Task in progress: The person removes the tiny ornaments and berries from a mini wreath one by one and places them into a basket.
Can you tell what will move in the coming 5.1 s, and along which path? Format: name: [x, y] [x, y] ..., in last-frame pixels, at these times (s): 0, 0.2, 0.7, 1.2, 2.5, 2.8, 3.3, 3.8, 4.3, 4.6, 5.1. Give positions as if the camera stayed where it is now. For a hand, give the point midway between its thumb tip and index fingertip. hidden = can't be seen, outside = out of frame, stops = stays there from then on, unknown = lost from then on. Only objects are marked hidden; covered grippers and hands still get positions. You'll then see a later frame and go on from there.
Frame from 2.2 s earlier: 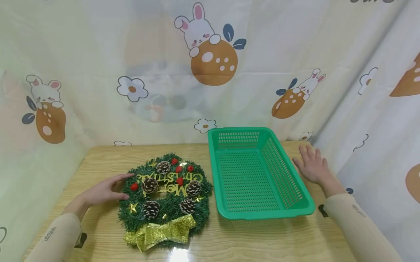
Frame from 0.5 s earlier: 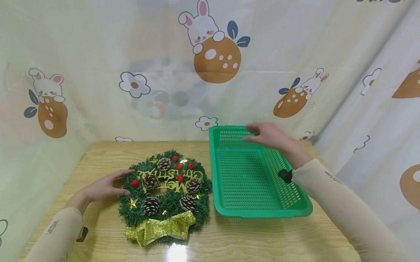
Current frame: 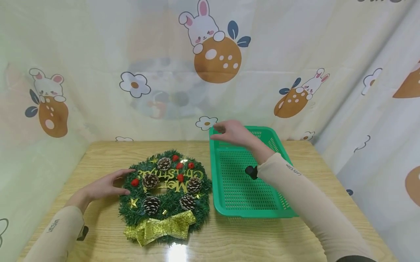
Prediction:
small white-tipped pine cone: [164, 164] [164, 164] [164, 164] [164, 164] [163, 164] [162, 163] [165, 155] [174, 144] [189, 134] [205, 131] [224, 136]
right hand: [218, 132] [205, 132] [178, 138] [171, 149] [169, 160] [170, 160] [172, 152] [181, 142] [196, 132] [212, 129] [231, 135]

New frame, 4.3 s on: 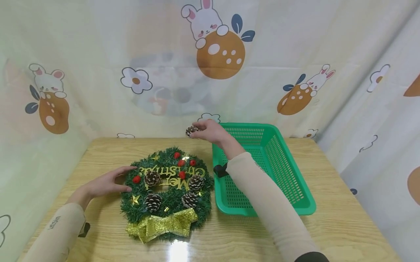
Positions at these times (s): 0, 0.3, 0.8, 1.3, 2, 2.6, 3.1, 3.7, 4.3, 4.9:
small white-tipped pine cone: [192, 131] [207, 128] [226, 133] [233, 143] [234, 150] stops
right hand: [199, 129] [214, 125] [233, 132] [238, 140] [239, 147] [239, 148] [241, 147] [241, 141] [240, 127] [222, 120]

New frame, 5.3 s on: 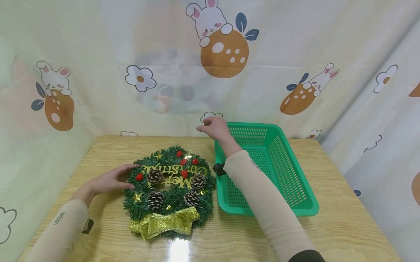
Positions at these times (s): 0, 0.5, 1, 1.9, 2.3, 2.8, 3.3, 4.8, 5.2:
small red berry: [184, 162] [184, 162] [184, 162] [183, 162] hidden hidden hidden [213, 134] [231, 135]
right hand: [207, 124] [194, 134] [189, 142] [190, 156] [190, 158] [190, 160] [190, 157] [217, 129] [236, 129]

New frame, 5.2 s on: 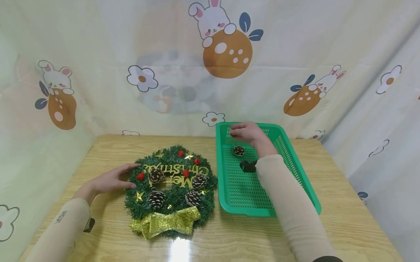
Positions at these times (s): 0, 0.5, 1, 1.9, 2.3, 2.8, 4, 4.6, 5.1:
small red berry: [233, 135] [251, 147] [254, 152] [254, 152] [254, 152] hidden [254, 152] stops
right hand: [237, 130] [254, 141] [257, 146] [259, 148] [258, 149] [258, 147] [235, 121] [197, 128] [174, 141]

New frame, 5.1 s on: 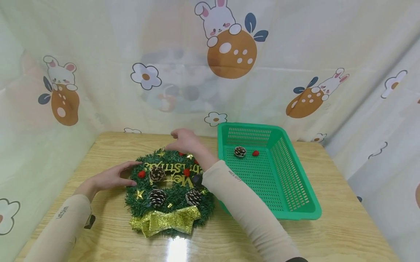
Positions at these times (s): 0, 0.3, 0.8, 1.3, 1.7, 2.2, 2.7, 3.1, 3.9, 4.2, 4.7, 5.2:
brown white-tipped pine cone: [157, 175] [157, 175] [156, 175] [155, 174] [153, 171] [156, 164] [172, 147] [195, 131] [231, 136] [236, 142] [234, 153] [231, 159]
right hand: [176, 140] [168, 149] [161, 161] [157, 168] [158, 171] [160, 164] [174, 147] [196, 130] [233, 134] [237, 139] [236, 152] [234, 157]

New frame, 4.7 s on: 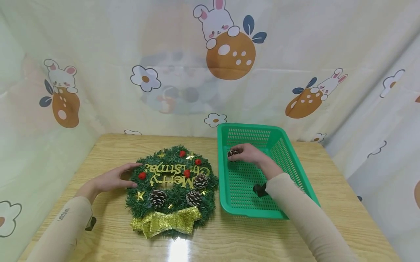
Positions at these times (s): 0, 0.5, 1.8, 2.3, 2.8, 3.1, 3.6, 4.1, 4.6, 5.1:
brown white-tipped pine cone: [234, 154] [231, 159] [231, 163] stops
right hand: [236, 152] [234, 158] [234, 157] [237, 139] [225, 128] [211, 126] [195, 130] [189, 136] [185, 145] [185, 151]

